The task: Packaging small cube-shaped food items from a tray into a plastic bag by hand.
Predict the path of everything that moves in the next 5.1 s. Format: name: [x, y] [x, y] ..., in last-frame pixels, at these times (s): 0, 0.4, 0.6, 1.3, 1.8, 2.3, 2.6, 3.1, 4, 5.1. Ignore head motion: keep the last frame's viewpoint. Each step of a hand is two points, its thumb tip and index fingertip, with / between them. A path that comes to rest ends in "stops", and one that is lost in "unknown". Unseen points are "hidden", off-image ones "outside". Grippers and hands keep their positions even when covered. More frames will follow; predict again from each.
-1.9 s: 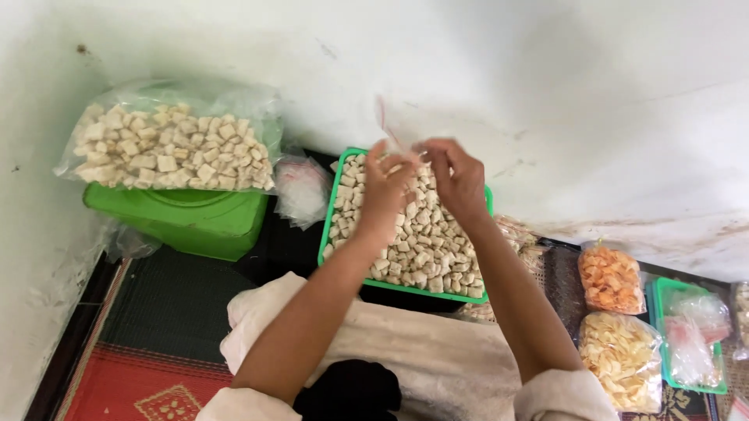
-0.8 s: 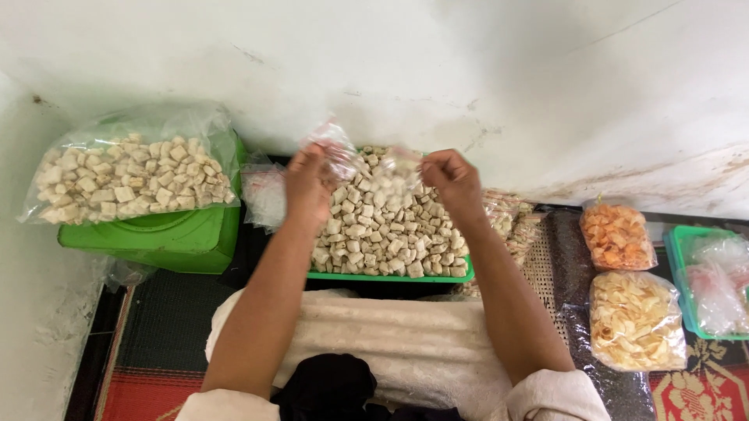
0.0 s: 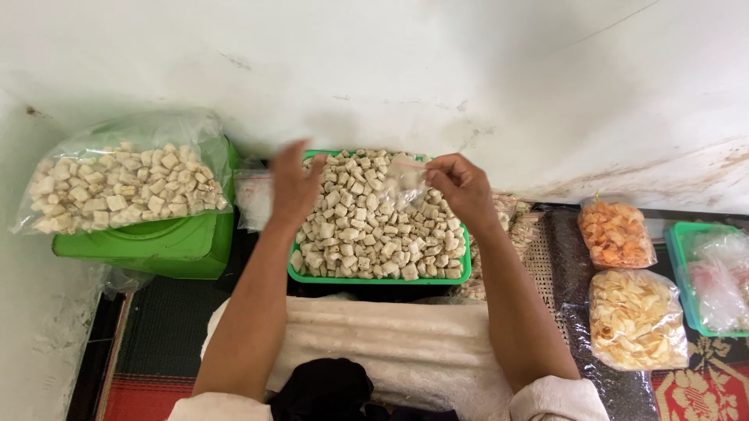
small clear zip bag: [406, 182] [391, 212] [388, 209] [392, 215] [393, 212] [364, 178] [361, 176] [369, 188] [386, 205] [373, 191]
left hand: [327, 156]/[310, 142] [389, 198]/[396, 190] [393, 204]/[389, 197] [404, 219]/[396, 205] [381, 208]/[379, 202] [345, 176]/[346, 176] [342, 178]/[344, 176] [348, 184]/[354, 183] [376, 198]/[378, 198] [355, 184]/[359, 186]
right hand: [431, 175]/[428, 165] [406, 194]/[405, 183] [405, 195]/[406, 175] [406, 213]/[407, 210] [406, 210]/[411, 208] [385, 211]/[378, 194] [371, 219]/[371, 202] [408, 183]/[409, 165] [414, 201]/[391, 200] [392, 216]/[391, 206]

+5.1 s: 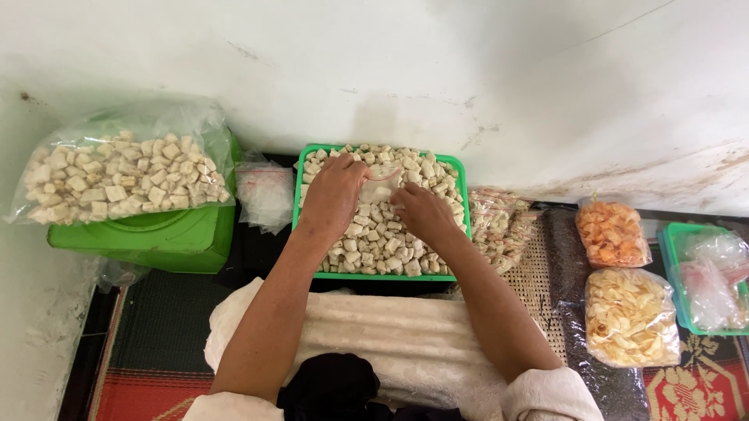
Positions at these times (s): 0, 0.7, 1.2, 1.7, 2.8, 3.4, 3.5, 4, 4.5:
small clear zip bag: [380, 186] [396, 199] [394, 195] [387, 191] [394, 195] [399, 195] [398, 189] [389, 183] [390, 187]
left hand: [363, 179]/[366, 181] [382, 193]/[383, 194] [381, 190]/[379, 191] [370, 182]/[371, 184] [375, 189]/[375, 191] [381, 193]/[381, 194] [379, 189]/[378, 188] [371, 179]/[369, 181] [372, 181]/[368, 185]
right hand: [396, 212]/[396, 202] [412, 184]/[411, 175] [428, 176]/[411, 168] [412, 208]/[406, 197] [418, 178]/[413, 163] [422, 178]/[413, 171] [435, 175]/[429, 168] [412, 219]/[406, 212] [410, 218]/[408, 212]

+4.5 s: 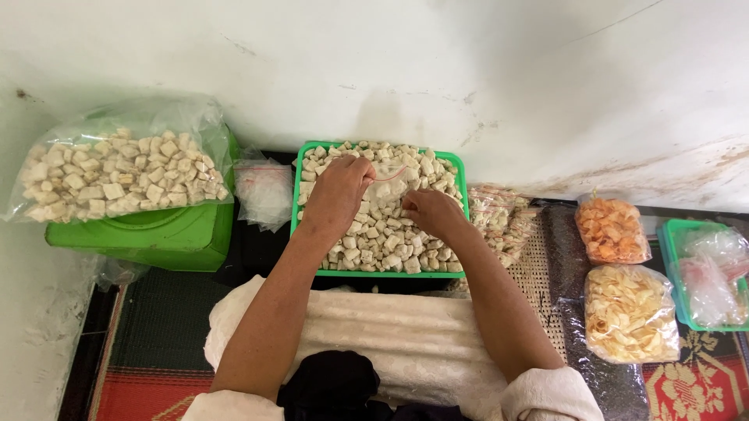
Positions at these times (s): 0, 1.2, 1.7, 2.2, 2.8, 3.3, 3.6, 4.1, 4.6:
small clear zip bag: [390, 184] [391, 185] [388, 187] [393, 197] [398, 199] [394, 192] stops
left hand: [371, 178]/[367, 182] [375, 182]/[370, 185] [372, 183]/[367, 186] [377, 192]/[375, 193] [383, 192]/[381, 196] [379, 190]/[373, 191] stops
right hand: [410, 215]/[407, 209] [417, 224]/[410, 215] [407, 216]/[402, 213] [419, 177]/[424, 166] [422, 180]/[404, 177] [420, 207]/[411, 203] [417, 212]/[413, 207] [409, 213]/[413, 206] [418, 191]/[417, 181]

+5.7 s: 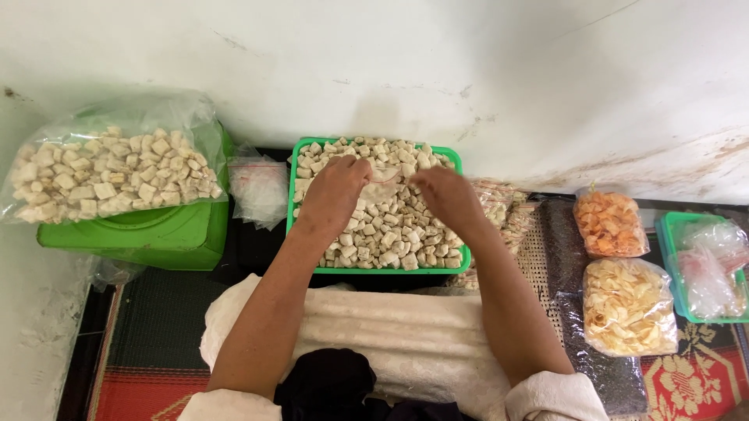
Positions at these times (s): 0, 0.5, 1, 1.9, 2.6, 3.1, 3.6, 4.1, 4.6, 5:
left hand: [364, 183]/[362, 185] [366, 178]/[361, 183] [366, 180]/[361, 185] [377, 190]/[377, 189] [369, 180]/[363, 183] [362, 177]/[358, 182] [369, 186]/[367, 188] [378, 193]/[377, 194] [368, 181]/[363, 181] [367, 181]/[363, 183]
right hand: [419, 181]/[411, 183] [388, 211]/[397, 206] [385, 209]/[395, 208] [395, 184]/[394, 178] [397, 205]/[399, 201] [379, 210]/[391, 202] [411, 169]/[408, 160] [393, 184]/[389, 179] [417, 201]/[409, 197] [404, 210]/[401, 201]

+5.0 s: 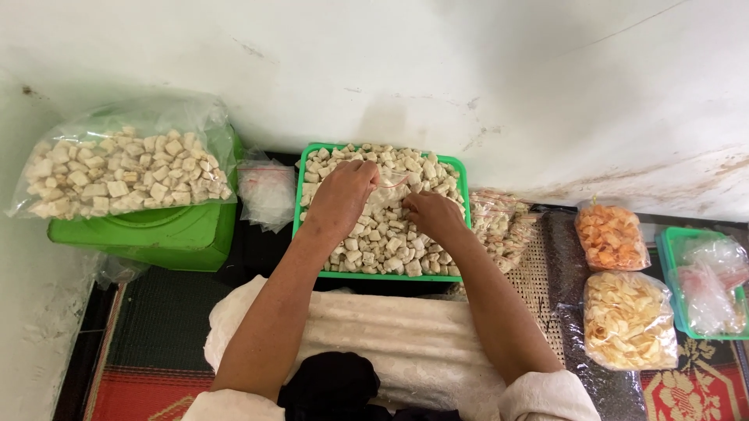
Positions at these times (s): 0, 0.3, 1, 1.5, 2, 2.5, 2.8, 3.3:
small clear zip bag: [390, 189] [391, 190] [397, 200] [395, 206] [392, 209] [399, 204] [409, 208] [439, 216]
left hand: [375, 187]/[370, 189] [374, 188]/[371, 190] [379, 197]/[378, 198] [385, 201]/[387, 199] [386, 200]/[386, 200] [392, 203]/[390, 200] [405, 202]/[408, 175] [431, 199]/[427, 202]
right hand: [409, 217]/[406, 208] [404, 217]/[407, 211] [413, 185]/[417, 173] [400, 197]/[404, 195] [417, 203]/[401, 201] [411, 201]/[407, 194] [414, 199]/[416, 193] [454, 203]/[453, 202]

